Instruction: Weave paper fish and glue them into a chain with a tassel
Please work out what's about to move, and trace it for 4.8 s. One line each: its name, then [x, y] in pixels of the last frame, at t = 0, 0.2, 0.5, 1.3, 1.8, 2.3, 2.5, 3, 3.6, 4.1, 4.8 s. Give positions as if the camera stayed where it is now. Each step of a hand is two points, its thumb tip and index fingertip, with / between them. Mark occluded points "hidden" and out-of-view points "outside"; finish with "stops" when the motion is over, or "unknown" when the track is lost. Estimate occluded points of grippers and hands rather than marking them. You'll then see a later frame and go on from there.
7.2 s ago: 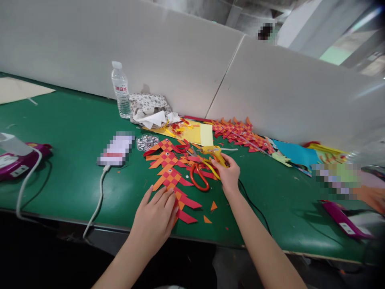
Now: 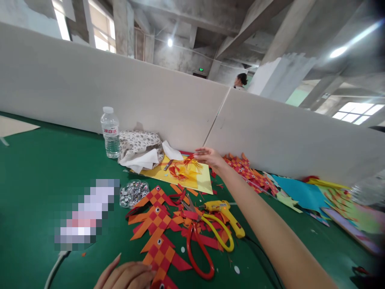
red tassel: hidden hidden hidden [159, 170] [155, 168] [164, 164] [164, 166] [157, 159] [158, 155] hidden hidden
yellow tassel: [190, 169] [189, 168] [188, 168] [186, 170] [186, 170] [187, 169] [188, 170] [189, 170] [183, 177] [184, 175] [181, 171]
right hand: [194, 157]/[195, 151] [190, 164]/[189, 155] [179, 177]/[177, 162] [192, 167]/[190, 155] [191, 164]/[190, 155] [188, 163]/[188, 155] [189, 163]/[190, 155] [193, 162]/[193, 155] [180, 181]/[181, 178] [181, 176]/[182, 174] [178, 162]/[178, 164]

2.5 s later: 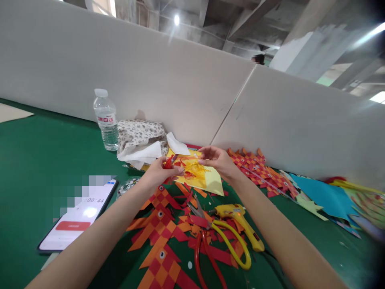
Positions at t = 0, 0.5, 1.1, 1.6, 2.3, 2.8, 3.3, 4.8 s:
red tassel: [168, 164] [160, 156] [161, 151] hidden hidden [162, 160] [162, 154] hidden
yellow tassel: [196, 169] [197, 169] [189, 176] [190, 173] [188, 170] [201, 168] [177, 159] [187, 159]
left hand: [186, 169]/[176, 163] [175, 155]/[167, 155] [170, 149]/[163, 158] [169, 152]/[168, 161] [183, 168]/[182, 159] [172, 160]/[172, 161] [175, 154]/[177, 153] [167, 160]/[167, 163]
right hand: [199, 161]/[199, 152] [203, 160]/[203, 151] [186, 180]/[187, 177] [187, 175]/[189, 173] [185, 161]/[185, 162] [196, 143]/[198, 143] [178, 162]/[177, 154] [199, 158]/[203, 158]

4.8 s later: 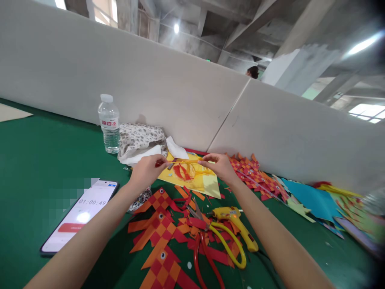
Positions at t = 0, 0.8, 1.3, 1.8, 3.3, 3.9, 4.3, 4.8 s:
yellow tassel: [187, 163] [187, 180] [182, 183] [205, 167] [207, 179] [196, 184] [208, 188] [208, 188]
left hand: [168, 163]/[167, 166] [173, 157]/[172, 158] [172, 155]/[172, 159] [162, 147]/[161, 152] [174, 165]/[178, 160] [171, 187]/[174, 184] [162, 217]/[165, 211] [169, 222]/[169, 219]
right hand: [198, 162]/[202, 162] [196, 167]/[196, 167] [185, 169]/[186, 170] [201, 156]/[201, 157] [212, 174]/[211, 171] [199, 175]/[199, 172] [204, 175]/[204, 172] [205, 166]/[208, 165]

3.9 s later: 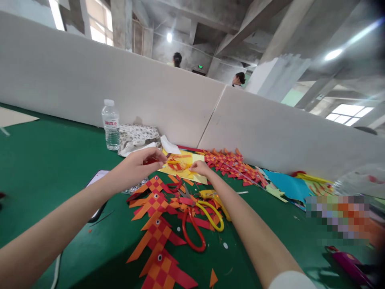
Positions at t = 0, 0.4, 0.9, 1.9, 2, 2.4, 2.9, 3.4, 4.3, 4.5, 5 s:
red tassel: hidden hidden hidden hidden hidden hidden hidden hidden [188, 259] [182, 265] outside
yellow tassel: [186, 173] [195, 174] stops
left hand: [163, 163]/[165, 163] [157, 182]/[159, 181] [162, 185]/[162, 186] [190, 165]/[186, 167] [186, 160]/[183, 163] [183, 149]/[179, 142] [195, 178]/[189, 182] [193, 210]/[188, 210] [168, 284]/[161, 248] outside/[163, 264] outside/[165, 288]
right hand: [190, 166]/[191, 164] [194, 166]/[194, 164] [194, 157]/[196, 156] [201, 152]/[201, 149] [211, 151]/[212, 149] [218, 166]/[220, 160] [208, 190]/[210, 179] [206, 190]/[199, 185] [208, 251]/[203, 246] [199, 262]/[191, 254] outside/[181, 287]

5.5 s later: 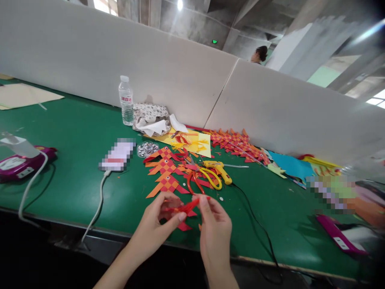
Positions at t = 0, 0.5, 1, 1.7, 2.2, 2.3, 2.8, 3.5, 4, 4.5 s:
red and orange woven paper fish chain: [167, 182] [165, 182] [173, 147] [185, 181] [182, 182] [183, 180] [180, 190] [172, 188] [170, 185] [170, 181]
red tassel: [185, 207] [230, 213] [225, 213] [227, 224] [220, 227] [221, 226] [229, 231] [204, 204] [201, 202] [201, 202]
left hand: [184, 219]/[181, 204] [160, 205]/[167, 208] [159, 147]/[159, 146] [185, 217]/[193, 199] [192, 225]/[188, 199] [193, 220]/[190, 195] [189, 164]/[181, 164] [181, 155]/[173, 153] [176, 148]/[178, 151] [183, 146]/[184, 140]
right hand: [202, 198]/[199, 197] [245, 205]/[243, 206] [241, 208]/[239, 208] [228, 206]/[227, 202] [214, 210]/[214, 205] [215, 210]/[214, 205] [223, 214]/[222, 210] [208, 193]/[202, 189] [207, 154]/[205, 152] [186, 132]/[185, 136]

